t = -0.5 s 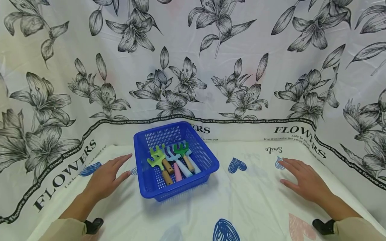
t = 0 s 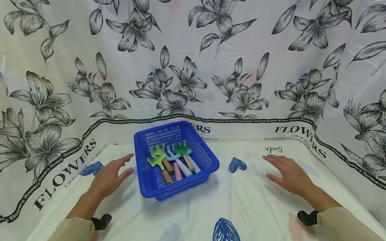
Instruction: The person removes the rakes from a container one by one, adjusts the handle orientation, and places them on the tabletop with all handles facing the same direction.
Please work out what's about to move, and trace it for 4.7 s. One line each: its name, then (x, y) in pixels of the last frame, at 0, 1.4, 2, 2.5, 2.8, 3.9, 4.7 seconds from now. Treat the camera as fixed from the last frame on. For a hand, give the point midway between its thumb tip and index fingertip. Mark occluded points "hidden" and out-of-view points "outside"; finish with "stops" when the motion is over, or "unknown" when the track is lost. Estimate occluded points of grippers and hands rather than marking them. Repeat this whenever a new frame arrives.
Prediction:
left hand: (128, 162) (135, 158) stops
right hand: (263, 168) (230, 159) (218, 155) (206, 153) (198, 152) (177, 154) (173, 168)

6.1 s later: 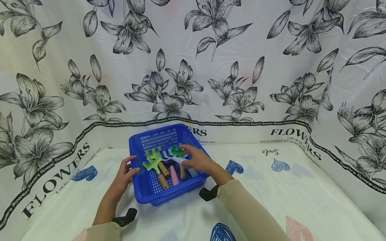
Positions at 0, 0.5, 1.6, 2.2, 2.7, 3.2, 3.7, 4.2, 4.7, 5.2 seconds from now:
light blue toy rake: (176, 159) (176, 157) (176, 152) (178, 142) (187, 136) (207, 137) (219, 147) (220, 152) (218, 156) (216, 156)
right hand: (175, 156) (178, 156) (182, 149) (186, 146) (191, 146) (209, 145) (219, 151) (220, 155) (219, 164) (216, 170)

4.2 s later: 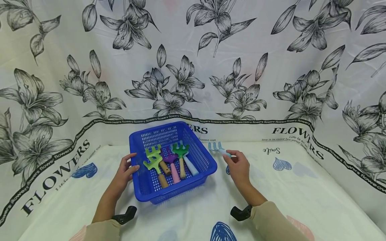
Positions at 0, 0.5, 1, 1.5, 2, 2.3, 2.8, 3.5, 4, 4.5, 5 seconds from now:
right hand: (221, 154) (219, 163) (217, 168) (218, 170) (221, 160) (220, 155) (210, 149) (188, 151) (180, 156) (174, 160) (174, 164)

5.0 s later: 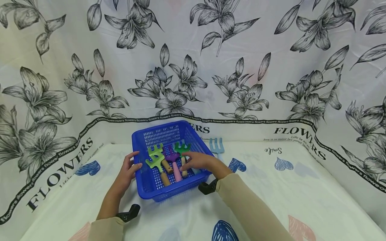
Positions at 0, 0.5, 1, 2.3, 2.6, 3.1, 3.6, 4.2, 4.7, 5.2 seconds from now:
light blue toy rake: (188, 158) hidden hidden (187, 151) (187, 149) (190, 149) (192, 147) (191, 144) stops
right hand: (176, 163) (174, 170) (175, 171) (180, 155) (181, 153) (184, 148) (188, 145) (192, 142) stops

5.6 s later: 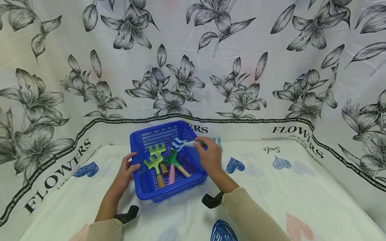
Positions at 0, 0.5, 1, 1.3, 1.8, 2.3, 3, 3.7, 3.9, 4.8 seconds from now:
light blue toy rake: (188, 144) (184, 144) (195, 137) (204, 135) (225, 141) (231, 146) (238, 150) (232, 152) stops
right hand: (190, 142) (197, 144) (213, 140) (221, 140) (231, 146) (238, 151) (241, 159) (237, 164) stops

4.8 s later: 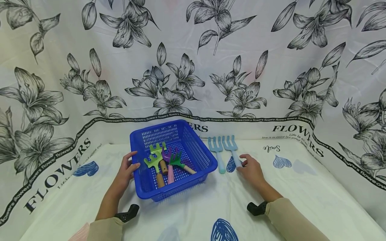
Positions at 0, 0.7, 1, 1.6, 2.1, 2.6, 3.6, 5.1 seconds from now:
right hand: (235, 163) (230, 150) (222, 146) (206, 142) (196, 143) (186, 148) (178, 155) (175, 168)

